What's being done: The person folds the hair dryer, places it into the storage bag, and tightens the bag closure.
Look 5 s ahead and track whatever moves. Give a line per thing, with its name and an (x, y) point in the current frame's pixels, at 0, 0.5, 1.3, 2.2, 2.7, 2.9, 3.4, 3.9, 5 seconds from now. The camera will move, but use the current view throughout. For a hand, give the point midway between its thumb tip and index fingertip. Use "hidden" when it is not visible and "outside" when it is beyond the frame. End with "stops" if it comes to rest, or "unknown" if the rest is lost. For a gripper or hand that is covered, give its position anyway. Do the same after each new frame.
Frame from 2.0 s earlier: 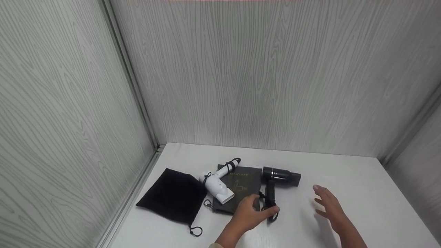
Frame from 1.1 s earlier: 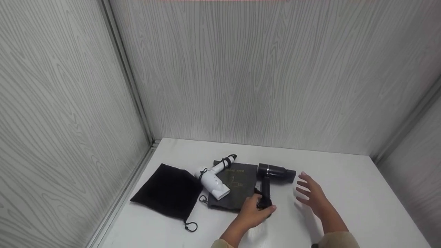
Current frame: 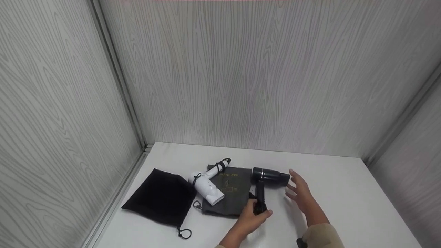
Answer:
black folding hair dryer: (265, 180) (265, 180) (268, 182) (273, 189) (277, 194) (279, 196) (278, 195) (283, 198) (281, 194)
left hand: (261, 201) (259, 201) (258, 199) (256, 204) (255, 206) (256, 208) (251, 207) (249, 203) (246, 197)
right hand: (289, 168) (286, 167) (288, 173) (289, 184) (291, 188) (295, 187) (289, 195) (288, 202) (284, 198)

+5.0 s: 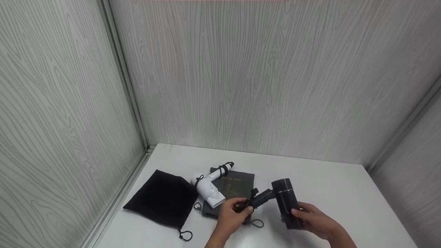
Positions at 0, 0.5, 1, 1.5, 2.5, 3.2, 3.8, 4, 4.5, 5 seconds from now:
black folding hair dryer: (283, 198) (284, 197) (278, 194) (276, 194) (275, 193) (269, 195) (267, 195) (266, 197) (259, 193) (247, 190)
left hand: (248, 201) (252, 198) (254, 198) (253, 198) (256, 196) (254, 199) (251, 197) (250, 198) (243, 195) (230, 193)
right hand: (285, 203) (285, 201) (280, 196) (278, 196) (275, 194) (269, 195) (267, 195) (267, 197) (270, 195) (251, 205)

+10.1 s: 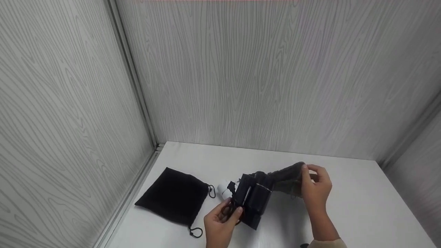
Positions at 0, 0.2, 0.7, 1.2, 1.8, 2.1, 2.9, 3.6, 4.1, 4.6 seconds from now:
black folding hair dryer: (253, 199) (256, 201) (268, 211) (267, 210) (267, 211) (267, 210) (264, 211) (264, 212) (266, 212) (268, 213)
gray drawstring bag: (288, 179) (285, 184) (291, 185) (287, 188) (284, 196) (284, 198) (281, 198) (285, 195) (288, 191) (282, 186)
left hand: (234, 199) (237, 201) (249, 209) (253, 210) (262, 211) (264, 214) (260, 211) (251, 214) (257, 213) (261, 217)
right hand: (300, 163) (290, 169) (282, 180) (275, 185) (271, 185) (270, 185) (267, 188) (273, 186) (269, 190) (266, 197)

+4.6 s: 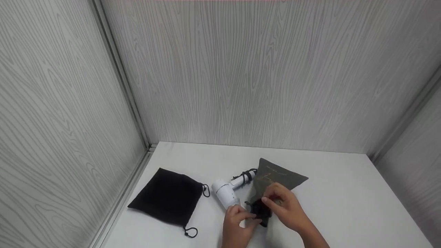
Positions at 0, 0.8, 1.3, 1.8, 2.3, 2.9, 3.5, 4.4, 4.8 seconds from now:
black folding hair dryer: (262, 210) (267, 221) (267, 221) (267, 222) (267, 218) (265, 215) (267, 214) (268, 207) (273, 201)
gray drawstring bag: (275, 183) (276, 193) (270, 195) (269, 196) (267, 195) (266, 195) (267, 196) (274, 210) (276, 209)
left hand: (256, 214) (259, 222) (256, 209) (258, 215) (258, 216) (255, 213) (257, 213) (251, 209) (246, 204)
right hand: (260, 195) (257, 203) (257, 202) (258, 201) (258, 200) (267, 205) (275, 207) (287, 192) (294, 189)

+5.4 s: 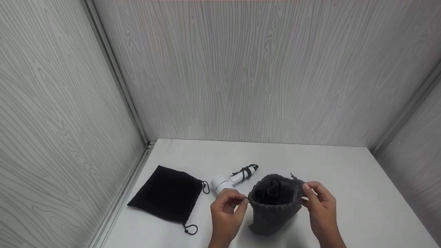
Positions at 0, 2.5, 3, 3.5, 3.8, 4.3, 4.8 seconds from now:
gray drawstring bag: (274, 207) (277, 224) (279, 224) (280, 224) (281, 218) (286, 198) (291, 200)
left hand: (243, 196) (190, 188) (197, 190) (204, 193) (208, 194) stops

